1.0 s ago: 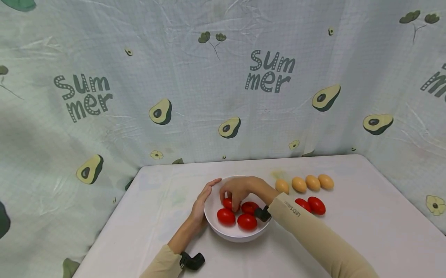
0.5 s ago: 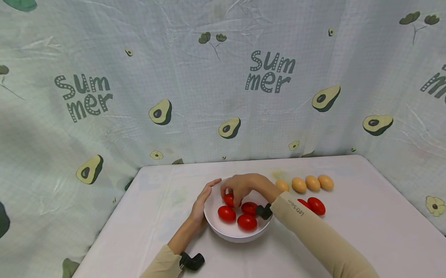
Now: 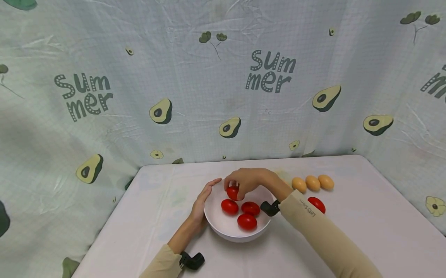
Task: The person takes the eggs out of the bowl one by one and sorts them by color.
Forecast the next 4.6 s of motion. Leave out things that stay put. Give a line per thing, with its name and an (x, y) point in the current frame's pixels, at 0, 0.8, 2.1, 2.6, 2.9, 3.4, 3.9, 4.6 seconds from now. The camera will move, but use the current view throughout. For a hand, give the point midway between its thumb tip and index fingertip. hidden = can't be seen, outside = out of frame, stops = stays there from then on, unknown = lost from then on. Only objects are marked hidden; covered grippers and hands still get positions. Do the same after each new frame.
red egg: (233, 192) (253, 183) (314, 186) (332, 193) (332, 198) (331, 201) stops
right hand: (229, 197) (246, 186) (305, 188) (322, 192) (326, 197) (326, 201) stops

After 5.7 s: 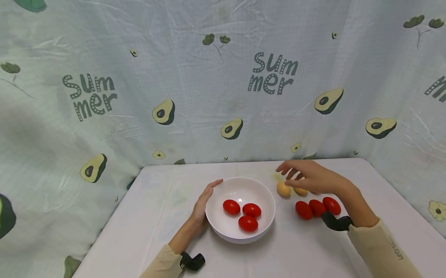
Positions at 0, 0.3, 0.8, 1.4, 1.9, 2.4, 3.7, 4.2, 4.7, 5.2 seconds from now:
red egg: (231, 207) (231, 207) (231, 207) (230, 209) (230, 211) (230, 211) (243, 193) (255, 187) (278, 182) (310, 181)
right hand: (278, 180) (247, 187) (227, 200) (222, 206) (223, 215) (223, 214) (236, 196) (249, 189) (271, 184) (303, 182)

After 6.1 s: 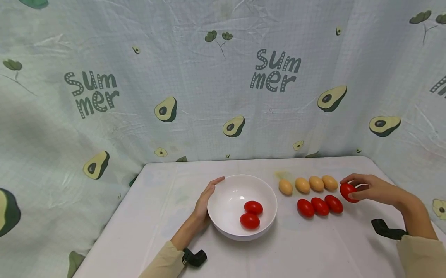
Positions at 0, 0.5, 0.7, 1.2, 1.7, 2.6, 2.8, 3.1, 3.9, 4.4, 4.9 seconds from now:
red egg: (349, 192) (351, 199) (351, 200) (349, 201) stops
right hand: (341, 191) (342, 196) (341, 197) (340, 197) (342, 200) (342, 200) (343, 200) (345, 199) (320, 180) (274, 180) (244, 193)

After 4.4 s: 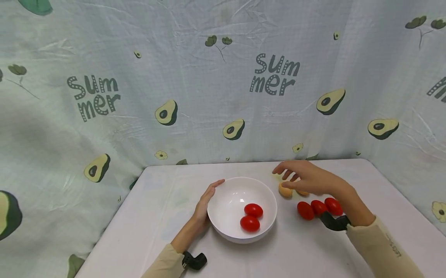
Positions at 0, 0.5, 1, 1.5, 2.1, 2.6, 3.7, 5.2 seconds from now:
red egg: (254, 210) (254, 210) (254, 210) (250, 211) (246, 206) (244, 199) (252, 185) (320, 183)
right hand: (274, 182) (244, 195) (245, 208) (242, 213) (238, 211) (236, 204) (246, 191) (312, 185)

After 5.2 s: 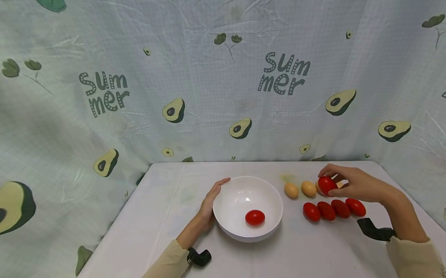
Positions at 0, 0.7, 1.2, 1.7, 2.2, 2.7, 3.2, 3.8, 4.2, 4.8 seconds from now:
red egg: (328, 186) (360, 189) (370, 197) (371, 203) stops
right hand: (319, 188) (351, 187) (362, 194) (363, 199) (364, 201) (364, 203) (365, 203) (363, 195) (350, 183) (325, 178)

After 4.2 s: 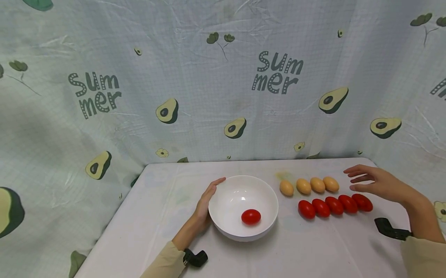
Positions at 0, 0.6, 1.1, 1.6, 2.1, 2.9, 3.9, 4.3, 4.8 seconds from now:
red egg: (251, 217) (251, 217) (251, 217) (251, 217) (251, 217) (248, 215) (241, 205) (243, 204) (242, 197)
right hand: (343, 180) (319, 176) (285, 181) (251, 190) (238, 207) (242, 217) (235, 211) (236, 209) (235, 203)

